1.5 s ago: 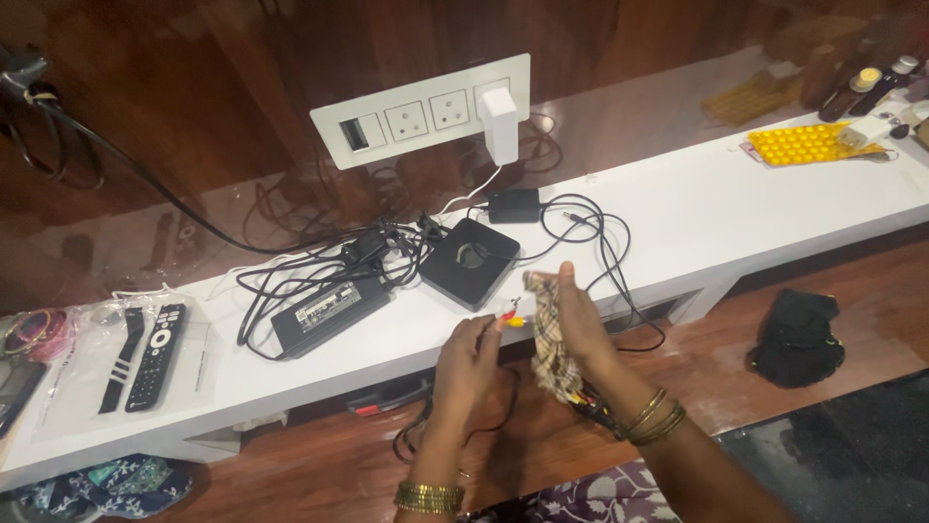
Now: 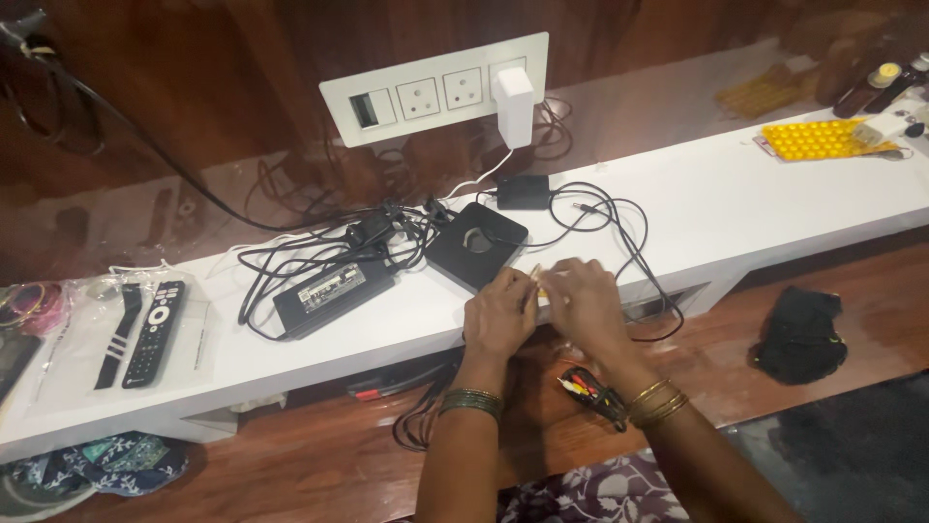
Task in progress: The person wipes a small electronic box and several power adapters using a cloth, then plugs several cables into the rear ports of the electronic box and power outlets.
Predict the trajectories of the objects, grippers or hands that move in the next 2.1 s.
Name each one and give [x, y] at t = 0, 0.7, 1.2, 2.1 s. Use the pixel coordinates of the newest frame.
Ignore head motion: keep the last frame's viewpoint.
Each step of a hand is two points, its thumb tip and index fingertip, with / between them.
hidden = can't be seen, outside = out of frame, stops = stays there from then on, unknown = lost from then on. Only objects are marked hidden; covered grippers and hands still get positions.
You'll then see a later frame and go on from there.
beige checked cloth: [557, 323] [565, 299] [541, 280] [565, 326]
right hand: [548, 284]/[544, 280] [565, 258]/[563, 247] [557, 288]/[548, 273] [558, 280]/[544, 260]

